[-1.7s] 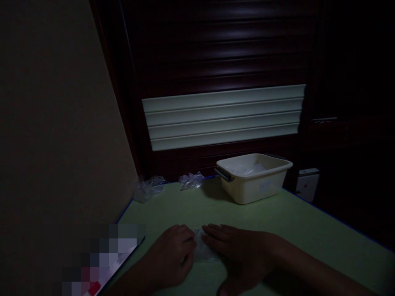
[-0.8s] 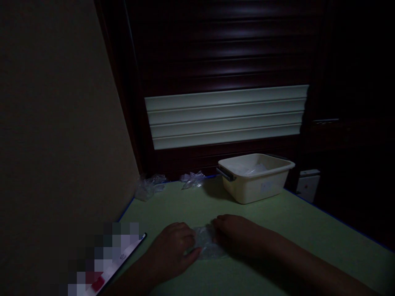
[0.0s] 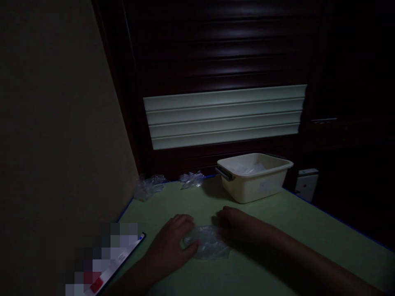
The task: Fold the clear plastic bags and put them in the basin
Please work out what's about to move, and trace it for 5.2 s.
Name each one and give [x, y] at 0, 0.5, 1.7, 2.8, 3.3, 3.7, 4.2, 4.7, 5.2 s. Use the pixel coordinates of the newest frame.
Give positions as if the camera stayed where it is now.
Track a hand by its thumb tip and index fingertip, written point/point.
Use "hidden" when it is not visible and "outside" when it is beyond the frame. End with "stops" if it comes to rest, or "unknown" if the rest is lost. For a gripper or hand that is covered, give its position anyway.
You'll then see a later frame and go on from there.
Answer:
folded clear plastic bag: [207, 242] [205, 234] [203, 233] [197, 238] [201, 237] [202, 235] [199, 230] [205, 232] [204, 228]
left hand: [194, 242]/[197, 231] [196, 239]/[195, 222] [196, 234]/[190, 236] [182, 239]/[192, 243] [190, 242]/[199, 243] [184, 256]/[197, 247] [198, 259]/[206, 244] [196, 254]/[202, 250] [197, 255]/[201, 249]
right hand: [222, 236]/[222, 230] [214, 223]/[218, 218] [219, 231]/[219, 225] [217, 264]/[198, 235] [216, 287]/[205, 234] [211, 269]/[205, 227] [202, 276]/[198, 232] [209, 264]/[213, 225] [219, 226]/[213, 224]

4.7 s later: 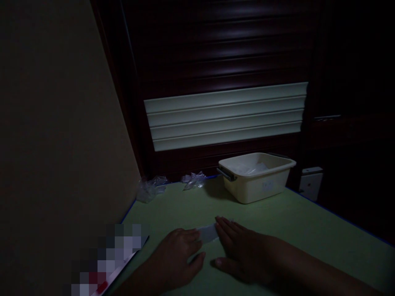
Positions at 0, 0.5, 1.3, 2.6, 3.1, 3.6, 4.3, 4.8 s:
folded clear plastic bag: [209, 234] [207, 229] [205, 232] [202, 226] [201, 237] [201, 235] stops
left hand: [200, 256]/[206, 251] [201, 256]/[204, 251] [190, 257]/[207, 252] [198, 236]/[201, 239] [195, 241]/[202, 228] [195, 241]/[201, 236] [197, 241]/[203, 243] [196, 239]/[201, 244]
right hand: [213, 266]/[216, 226] [222, 227]/[216, 225] [218, 239]/[213, 247] [208, 237]/[210, 241] [212, 244]/[204, 228] [213, 243]/[207, 246] [216, 242]/[210, 244] [213, 239]/[211, 243]

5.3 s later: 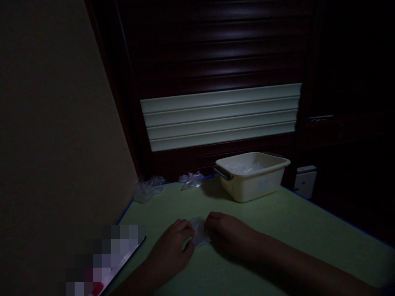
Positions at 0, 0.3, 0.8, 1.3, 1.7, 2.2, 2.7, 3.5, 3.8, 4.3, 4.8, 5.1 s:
folded clear plastic bag: [199, 231] [197, 231] [197, 230] [198, 230] [199, 232] [196, 234] [195, 237] [200, 246] [201, 237] [200, 233] [202, 231] [209, 209]
left hand: [189, 242]/[199, 240] [190, 241]/[199, 240] [186, 245]/[199, 237] [191, 235]/[196, 239] [193, 231]/[193, 243] [185, 236]/[189, 236] [188, 235]/[192, 242] [194, 241]/[194, 231] unknown
right hand: [215, 233]/[207, 238] [213, 241]/[203, 242] [210, 235]/[205, 239] [206, 233]/[203, 237] [204, 230]/[200, 222] [208, 232]/[200, 236] [208, 246]/[205, 248] [205, 242]/[196, 234] [203, 235]/[203, 235] [199, 227]/[204, 230] [205, 222]/[204, 226] [213, 201]/[210, 206]

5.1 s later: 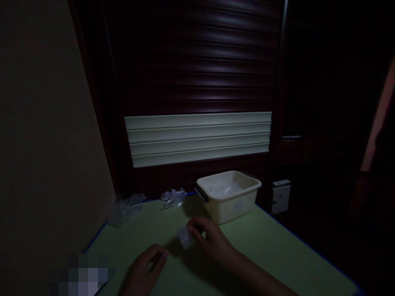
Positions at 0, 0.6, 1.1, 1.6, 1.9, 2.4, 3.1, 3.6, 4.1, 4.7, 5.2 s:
folded clear plastic bag: [185, 238] [216, 186] [224, 177] [211, 190] hidden hidden hidden hidden hidden hidden hidden
crumpled clear plastic bag: [175, 199] [175, 199] [175, 199] [175, 199] [175, 199] [175, 199] [175, 199] [174, 200] [176, 202] [191, 227] [186, 250]
left hand: [168, 253]/[167, 261] [190, 216]/[190, 207] [196, 229]/[197, 216] [198, 234]/[200, 221] [199, 236]/[202, 223] [199, 236]/[203, 230] [161, 255]/[166, 244] [162, 259]/[165, 244] [162, 257]/[166, 244] [163, 252]/[164, 238] [175, 270]/[178, 244]
right hand: [190, 228]/[187, 234] [220, 180]/[217, 182] [222, 172]/[224, 174] [207, 187]/[207, 184] [205, 191]/[204, 189] [205, 189]/[205, 187] [174, 208]/[170, 207] [181, 210]/[172, 199] [175, 207]/[175, 208] [188, 214]/[189, 219] [185, 231]/[193, 235]

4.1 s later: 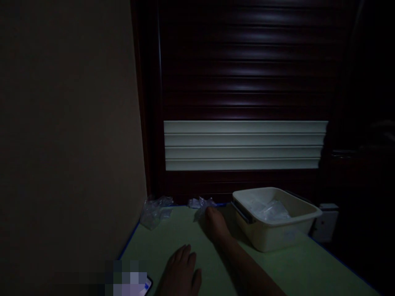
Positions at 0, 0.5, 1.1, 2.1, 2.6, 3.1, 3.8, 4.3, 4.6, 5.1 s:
crumpled clear plastic bag: [205, 210] [232, 247] [233, 277] [210, 274] [215, 275] [224, 263] outside outside outside [224, 295]
left hand: [194, 271]/[196, 256] [195, 265]/[194, 249] [212, 293]/[213, 262] unknown
right hand: [204, 216]/[204, 216] [228, 231]/[228, 236] [232, 255]/[236, 258] [228, 262]/[224, 241] [233, 249]/[232, 256] [249, 233]/[245, 241] [239, 250]/[240, 267] [231, 271]/[228, 259] [236, 247]/[233, 245] [246, 244]/[241, 241]

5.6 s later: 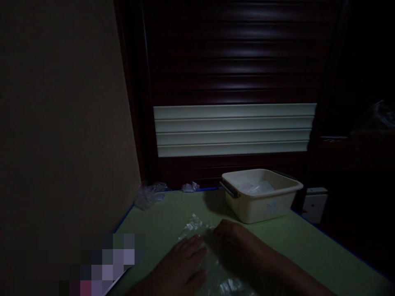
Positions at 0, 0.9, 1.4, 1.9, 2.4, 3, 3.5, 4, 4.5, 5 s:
left hand: [205, 275]/[213, 250] [204, 277]/[205, 244] [203, 272]/[200, 240] [199, 265]/[194, 235] [200, 264]/[199, 239] stops

